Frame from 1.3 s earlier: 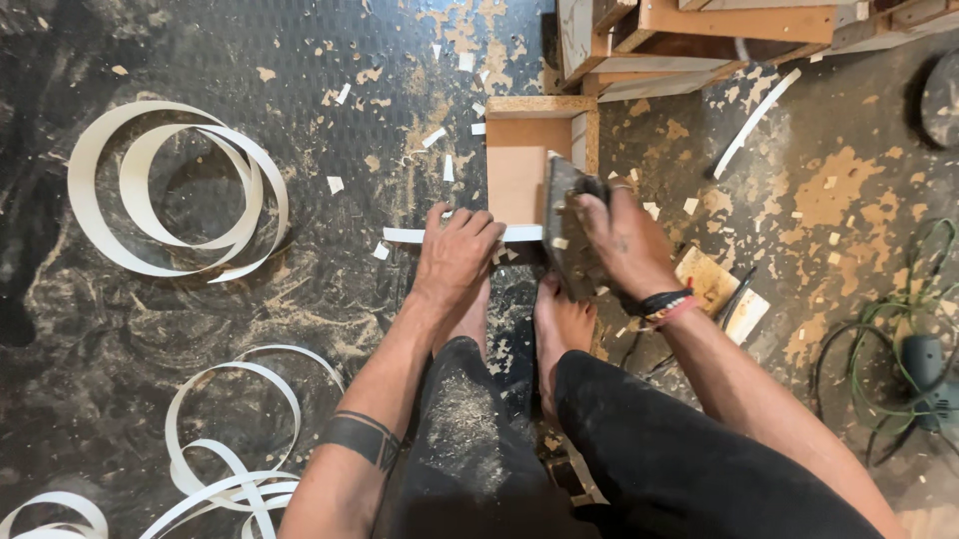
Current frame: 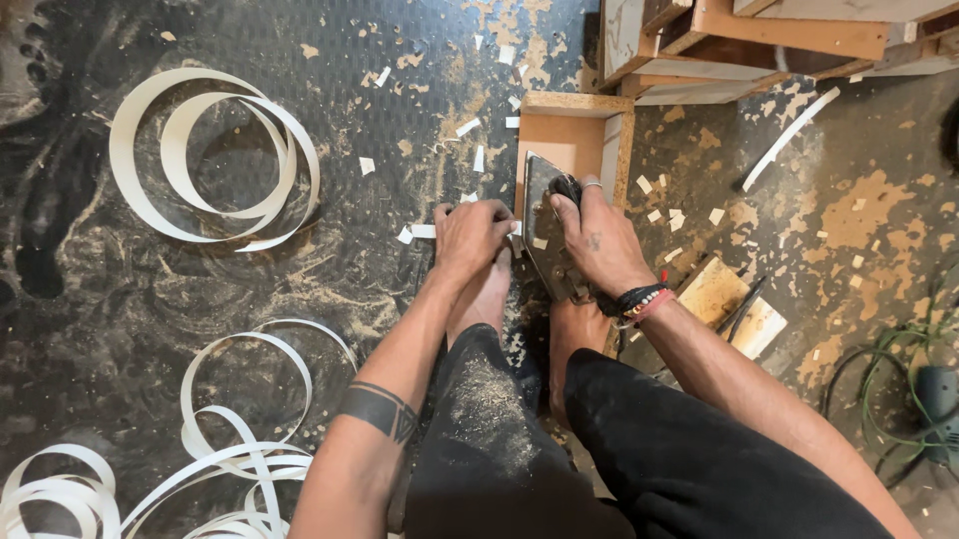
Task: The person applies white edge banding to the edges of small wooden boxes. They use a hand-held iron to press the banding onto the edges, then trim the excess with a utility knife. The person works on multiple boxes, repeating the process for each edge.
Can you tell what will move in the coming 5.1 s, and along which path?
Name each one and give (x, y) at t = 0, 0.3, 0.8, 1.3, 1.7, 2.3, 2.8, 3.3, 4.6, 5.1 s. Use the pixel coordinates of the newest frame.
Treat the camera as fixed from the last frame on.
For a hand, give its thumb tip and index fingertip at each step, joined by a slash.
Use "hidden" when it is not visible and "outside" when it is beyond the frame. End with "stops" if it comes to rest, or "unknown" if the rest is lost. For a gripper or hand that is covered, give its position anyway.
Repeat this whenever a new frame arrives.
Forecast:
hand-held iron with black handle: (548, 225) (547, 225) (544, 224) (582, 222) (713, 332) (704, 344) (719, 285) (735, 279) stops
white edge banding strip: (468, 229) (466, 229) (443, 246) (447, 244) (506, 228) (508, 230) (503, 229) (492, 226) (471, 221) (481, 223)
left hand: (515, 222)/(510, 222) (509, 224)/(513, 212) (451, 243)/(463, 218) (520, 243)/(528, 217) (515, 240)/(532, 224) (521, 238)/(530, 223) (509, 242)/(529, 221) (509, 243)/(529, 220) (548, 253)/(551, 203) (544, 264)/(563, 205)
right hand: (558, 197)/(580, 202) (554, 196)/(577, 202) (550, 195)/(572, 201) (600, 197)/(614, 194) (737, 309)/(736, 316) (760, 308)/(741, 315) (679, 250)/(696, 222) (592, 231)/(590, 211) (564, 180)/(582, 131) (592, 199)/(636, 146)

